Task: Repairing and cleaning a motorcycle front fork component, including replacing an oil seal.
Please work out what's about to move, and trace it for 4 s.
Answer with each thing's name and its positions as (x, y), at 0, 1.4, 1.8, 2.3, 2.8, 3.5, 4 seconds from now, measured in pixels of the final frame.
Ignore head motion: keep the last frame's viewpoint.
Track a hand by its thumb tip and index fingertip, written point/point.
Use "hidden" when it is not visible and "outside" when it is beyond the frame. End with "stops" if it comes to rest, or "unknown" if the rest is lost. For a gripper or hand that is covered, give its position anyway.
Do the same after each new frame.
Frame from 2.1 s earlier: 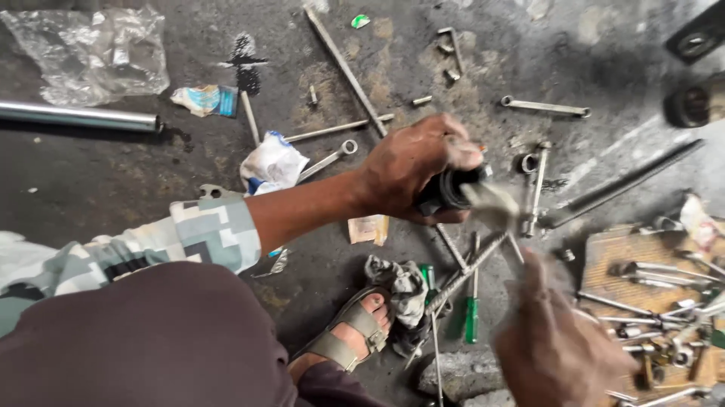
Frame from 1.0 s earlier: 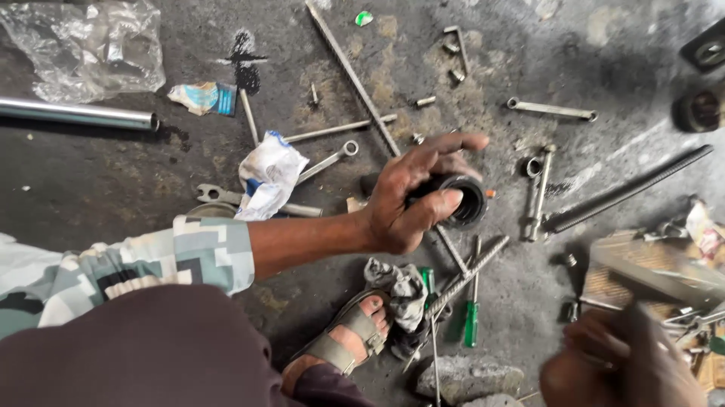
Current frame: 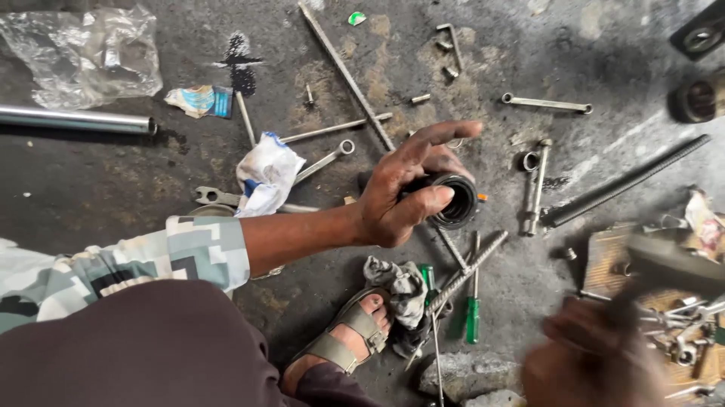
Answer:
black motorcycle fork leg: (424, 194) (416, 190) (420, 190) (427, 192) (448, 206) (447, 197) (444, 196)
large open-end wrench: hidden (526, 267) (573, 290) (522, 271) (535, 291) (562, 306) (596, 321)
black ring oil seal: (451, 200) (441, 193) (445, 194) (451, 195) (474, 200) (479, 191) (476, 189)
left hand: (439, 195)/(466, 147) (430, 184)/(459, 132) (433, 186)/(463, 139) (440, 186)/(471, 149) (463, 227)/(491, 171) (475, 220)/(495, 179) (472, 221)/(494, 179)

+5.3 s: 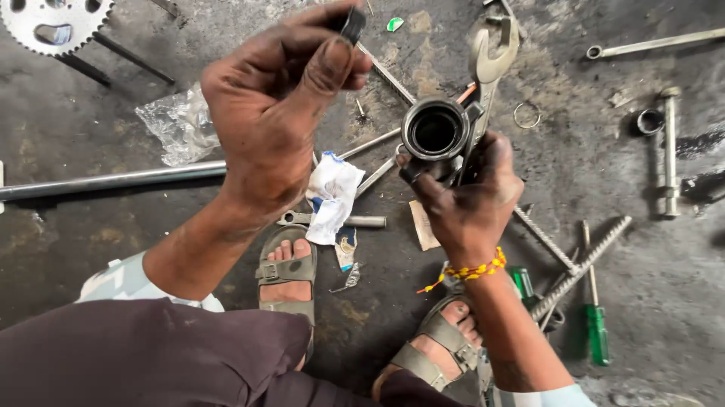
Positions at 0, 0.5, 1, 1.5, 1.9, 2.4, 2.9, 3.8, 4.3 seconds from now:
black motorcycle fork leg: (433, 147) (425, 137) (477, 144) (466, 154) (472, 155) (454, 146) (451, 150) (461, 173) (456, 178)
large open-end wrench: (478, 119) (471, 117) (531, 103) (508, 112) (509, 113) (505, 136) (713, 116) (589, 161) (541, 191)
black ring oil seal: (352, 26) (359, 77) (372, 107) (469, 127) (477, 130) (453, 123) (482, 130) (491, 165) hidden
left hand: (337, 63)/(345, 45) (348, 100)/(351, 90) (376, 141)/(374, 118) (485, 171)/(470, 98) (488, 167)/(494, 119) (454, 164)/(466, 86) (469, 182)/(459, 109) (473, 200)/(472, 139) (478, 203)/(477, 140)
right hand: (414, 162)/(463, 143) (408, 158)/(458, 132) (444, 151)/(492, 119) (438, 167)/(479, 129) (448, 163)/(473, 139) (462, 171)/(493, 142) (562, 178)/(573, 136) (605, 181)/(608, 172) (551, 180)/(565, 188)

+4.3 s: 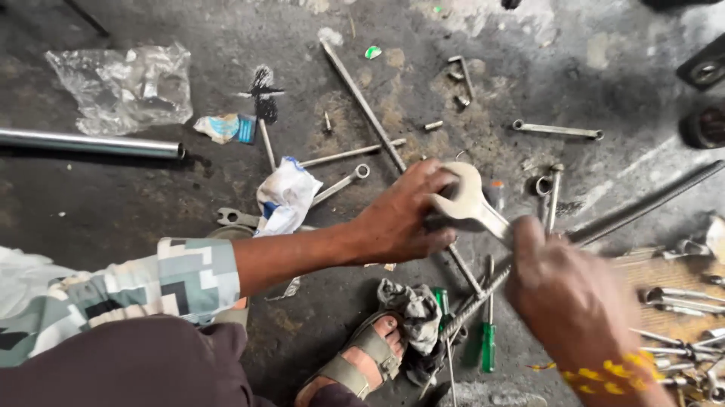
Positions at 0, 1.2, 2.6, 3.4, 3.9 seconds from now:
large open-end wrench: (512, 235) (566, 218) (546, 235) (579, 270) (554, 258)
black ring oil seal: hidden (467, 209) (462, 195) stops
left hand: (450, 235)/(459, 184) (446, 238)/(460, 189) (459, 233)/(471, 208) (465, 239)/(460, 189) (461, 233)/(455, 195)
right hand: (523, 228)/(528, 235) (556, 236)/(568, 240) (555, 252)/(567, 218) (565, 271)/(591, 239) (558, 275)/(557, 239)

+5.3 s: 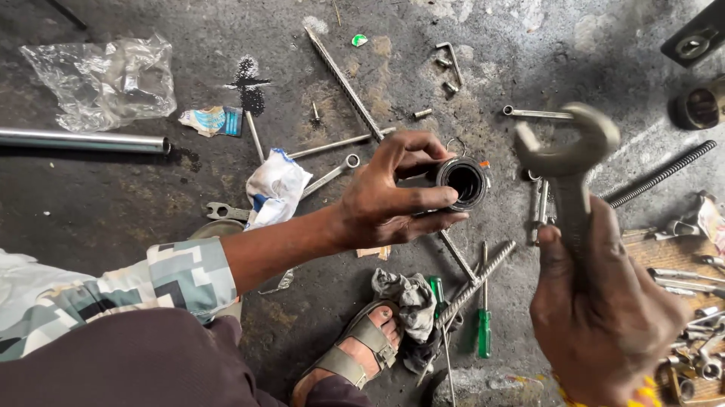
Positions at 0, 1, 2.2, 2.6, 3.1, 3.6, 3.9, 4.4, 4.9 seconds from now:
black motorcycle fork leg: (436, 190) (429, 205) (435, 206) (424, 219) (391, 202) (398, 196) (389, 193) (389, 190) (403, 191)
large open-end wrench: (575, 226) (511, 225) (518, 291) (420, 298) stops
black ring oil seal: (462, 183) (454, 195) (452, 195) (415, 206) (379, 188) (386, 177) (376, 173) (370, 163) (324, 117)
left hand: (461, 224)/(456, 196) (453, 234)/(443, 196) (461, 240)/(460, 202) (443, 252)/(438, 230) (413, 208)/(409, 212) (404, 205)/(398, 195) (395, 202)/(388, 186) (377, 200)/(390, 183) (361, 175)/(359, 136)
right hand: (542, 237)/(568, 198) (518, 238)/(525, 211) (504, 294)/(516, 286) (404, 253)/(438, 227) (368, 212)/(395, 195) (371, 203)/(403, 194) (366, 200)/(400, 191) (364, 192)/(409, 180) (376, 193)/(408, 192)

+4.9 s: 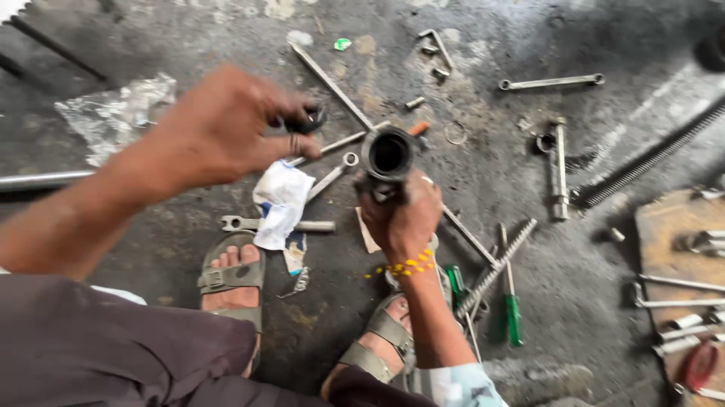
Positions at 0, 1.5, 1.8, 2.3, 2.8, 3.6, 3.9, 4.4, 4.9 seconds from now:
black motorcycle fork leg: (385, 175) (257, 188) (268, 167) (313, 216) (254, 185) (291, 236) (302, 210) (293, 233) (293, 234)
black ring oil seal: (306, 118) (285, 303) stops
dirty grey rag: hidden (460, 282) (507, 302) (359, 189) (392, 275) (401, 263) (407, 269) (426, 217) (423, 219)
thin wire retaining ring: (455, 132) (455, 132) (455, 132) (455, 132) (455, 132) (455, 132) (455, 132) (430, 137) (421, 157)
left hand: (315, 162)/(311, 125) (290, 251)/(318, 209) (308, 213)/(314, 199) (331, 236)/(340, 213) (325, 223)/(345, 188) (338, 276)/(373, 232) (323, 219)/(352, 185) (297, 190)/(295, 188) (294, 204)/(266, 218)
right hand: (358, 181)/(391, 176) (508, 267)/(493, 262) (586, 273)/(573, 264) (407, 192)/(410, 167) (385, 253)/(380, 246) (416, 260)/(411, 260) (409, 248)/(418, 259) (422, 148)/(443, 144) (422, 145)/(443, 150)

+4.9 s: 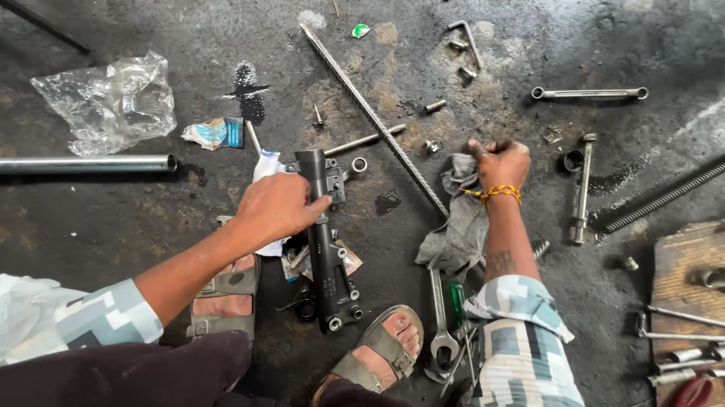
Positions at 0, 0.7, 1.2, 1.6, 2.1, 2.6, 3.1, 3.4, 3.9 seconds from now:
black motorcycle fork leg: (325, 237) (329, 252) (329, 252) (329, 252) (329, 252) (326, 248) (298, 272) stops
dirty grey rag: (457, 224) (368, 213) (366, 237) (363, 219) (339, 207) (318, 203) (296, 208) (313, 204) (317, 212)
thin wire retaining ring: (470, 163) (451, 217) (388, 261) (379, 265) (357, 240) (296, 184) hidden hidden hidden
yellow plastic parts packet: (344, 260) (344, 260) (344, 260) (344, 260) (344, 260) (345, 274) (313, 279) (313, 288) (340, 252)
left hand: (328, 204)/(296, 215) (361, 214)/(370, 209) (378, 239)/(384, 236) (360, 227)/(369, 212) (341, 208)/(342, 194) (308, 180)/(311, 176) (305, 204)/(310, 196) (324, 232)/(335, 198) (339, 244)/(346, 217)
right hand: (468, 145)/(490, 153) (451, 205)/(450, 222) (390, 228)/(392, 257) (396, 242)/(393, 263) (365, 240)/(365, 246) (347, 277)/(356, 255) (380, 276)/(374, 281) (379, 262)/(388, 253) (379, 263)/(384, 246)

